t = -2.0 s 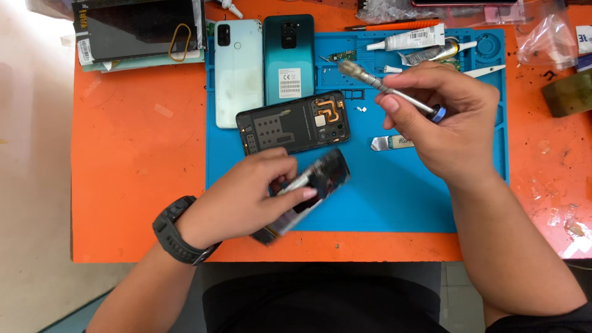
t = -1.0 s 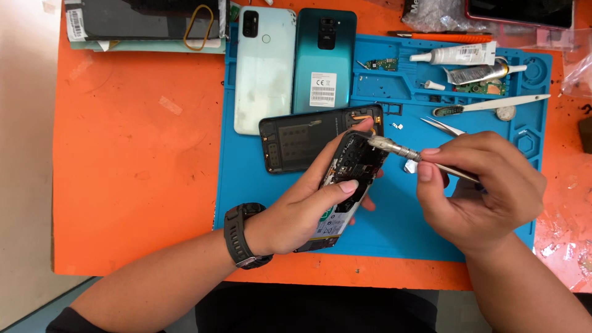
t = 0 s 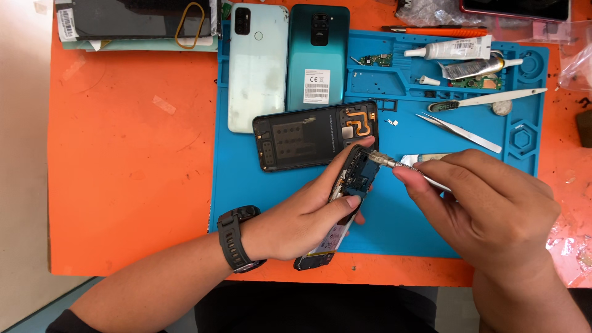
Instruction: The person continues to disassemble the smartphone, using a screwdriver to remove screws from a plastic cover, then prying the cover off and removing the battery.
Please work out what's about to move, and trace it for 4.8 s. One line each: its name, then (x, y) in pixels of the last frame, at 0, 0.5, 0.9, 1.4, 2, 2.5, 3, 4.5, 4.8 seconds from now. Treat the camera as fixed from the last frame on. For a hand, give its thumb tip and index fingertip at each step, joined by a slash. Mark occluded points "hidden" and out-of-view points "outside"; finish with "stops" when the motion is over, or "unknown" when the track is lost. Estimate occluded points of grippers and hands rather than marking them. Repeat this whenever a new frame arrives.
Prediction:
silver screwdriver with blue cap: (422, 177) (423, 168) (418, 167) (428, 165) (426, 159) (428, 153) (448, 115) (431, 139) (426, 141)
left hand: (357, 194)/(370, 137) (354, 191)/(366, 133) (354, 190)/(367, 134) (354, 191)/(366, 134) (352, 188)/(365, 133) (355, 196)/(371, 143) (354, 188)/(353, 133) (357, 188)/(360, 146) (356, 188)/(359, 144)
right hand: (398, 169)/(419, 169) (398, 164)/(417, 168) (399, 172)/(421, 168) (402, 165)/(436, 157) (406, 159)/(441, 144) (405, 153)/(491, 158) (436, 122)/(501, 77) (414, 137)/(496, 128) (406, 141)/(482, 142)

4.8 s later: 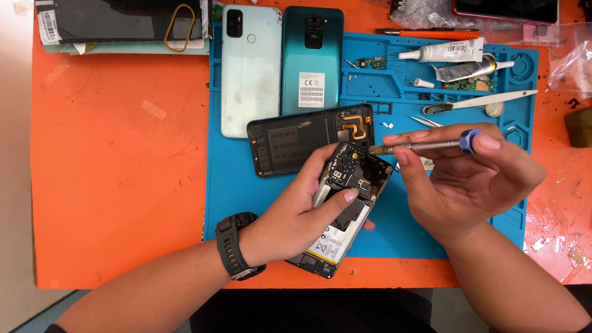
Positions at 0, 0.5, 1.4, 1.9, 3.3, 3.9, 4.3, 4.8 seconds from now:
silver screwdriver with blue cap: (423, 146) (415, 155) (407, 139) (408, 135) (415, 151) (415, 146) (438, 118) (410, 126)
left hand: (353, 193)/(354, 148) (352, 193)/(355, 146) (357, 195)/(358, 149) (357, 195)/(359, 149) (356, 195)/(361, 151) (356, 196)/(360, 150) (354, 191)/(342, 137) (358, 189)/(356, 181)
right hand: (402, 146)/(480, 147) (394, 173)/(462, 162) (411, 146)/(448, 126) (405, 146)/(445, 120) (421, 156)/(460, 144) (404, 156)/(459, 135) (419, 127)/(492, 90) (397, 135)/(454, 87)

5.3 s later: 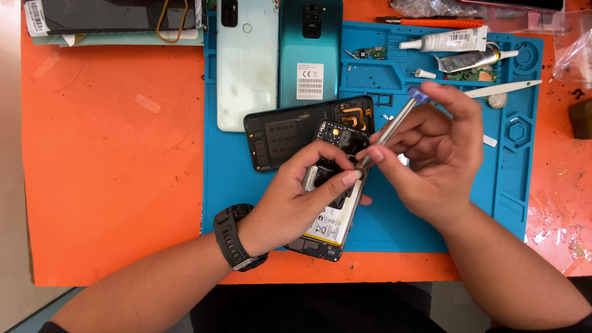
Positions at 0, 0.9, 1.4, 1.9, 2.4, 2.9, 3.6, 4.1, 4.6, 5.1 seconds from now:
opened smartphone with exposed battery: (330, 191) (338, 195) (335, 198) (339, 200) (340, 202) (339, 201) (336, 196) (343, 200) (336, 194) (336, 196)
silver screwdriver with blue cap: (389, 131) (433, 125) (410, 128) (425, 132) (430, 137) (433, 126) (433, 107) (417, 104) (439, 132) (427, 140)
left hand: (353, 179)/(350, 173) (351, 179)/(348, 134) (350, 181)/(347, 136) (353, 184)/(353, 140) (354, 187)/(355, 141) (353, 186)/(355, 142) (351, 179)/(336, 143) (355, 185)/(354, 143) (348, 178)/(345, 138) (348, 180)/(345, 138)
right hand: (372, 150)/(426, 93) (403, 130)/(489, 121) (392, 136)/(456, 116) (426, 136)/(479, 120) (440, 141)/(484, 128) (440, 132)/(487, 108) (408, 116)/(484, 74) (401, 111)/(456, 59) (399, 132)/(497, 127) (404, 143)/(470, 133)

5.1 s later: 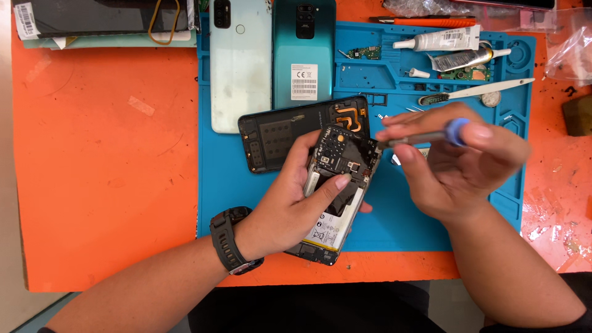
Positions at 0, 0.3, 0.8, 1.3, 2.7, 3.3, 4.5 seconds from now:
silver screwdriver with blue cap: (423, 139) (429, 132) (425, 142) (433, 141) (426, 130) (421, 108) (447, 113)
left hand: (345, 180)/(341, 138) (348, 182)/(345, 140) (347, 182)/(345, 144) (349, 183)/(347, 142) (347, 182)/(343, 142) (343, 174)/(332, 145) (348, 174)/(337, 125)
right hand: (400, 142)/(466, 131) (419, 130)/(486, 120) (428, 143)/(475, 135) (440, 155)/(486, 135) (405, 139)/(468, 116) (414, 113)/(471, 67) (427, 117)/(518, 94)

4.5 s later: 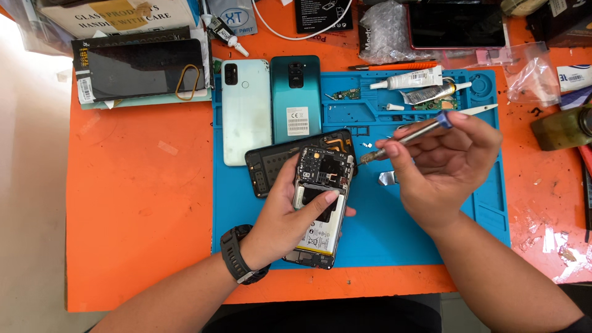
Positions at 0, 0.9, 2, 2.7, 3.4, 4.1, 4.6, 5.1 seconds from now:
silver screwdriver with blue cap: (405, 140) (376, 160) (381, 152) (385, 155) (383, 156) (387, 148) (381, 146) (375, 149)
left hand: (333, 193)/(324, 154) (333, 195)/(325, 159) (329, 190)/(322, 158) (332, 194)/(324, 157) (332, 195)/(324, 159) (333, 194)/(325, 157) (340, 200)/(334, 186) (336, 194)/(336, 193)
right hand: (392, 143)/(451, 123) (357, 168)/(393, 157) (380, 158)/(411, 146) (402, 157)/(418, 146) (385, 159)/(407, 149) (381, 155)/(417, 132) (377, 150)/(413, 113) (370, 154)/(402, 118)

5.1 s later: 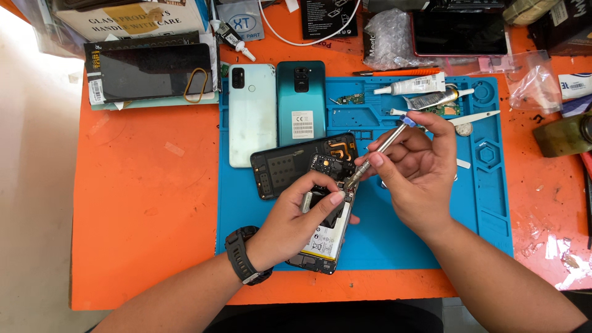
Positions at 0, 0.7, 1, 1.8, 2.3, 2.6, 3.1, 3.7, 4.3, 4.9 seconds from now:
silver screwdriver with blue cap: (379, 153) (374, 158) (374, 179) (351, 188) (348, 189) (340, 192) (333, 194) (337, 192) (343, 190) (344, 191)
left hand: (340, 196)/(340, 196) (345, 207)/(333, 183) (341, 202)/(336, 163) (340, 207)/(338, 165) (339, 207)/(339, 166) (337, 207)/(336, 167) (338, 209)/(337, 169) (339, 211)/(341, 171) (343, 210)/(344, 169) (344, 212)/(345, 173)
right hand: (374, 157)/(406, 122) (365, 167)/(397, 130) (364, 189)/(415, 175) (335, 194)/(373, 184) (332, 197)/(364, 187) (328, 202)/(356, 193) (328, 198)/(347, 194) (326, 204)/(348, 190) (350, 194)/(356, 188) (351, 199)/(361, 192)

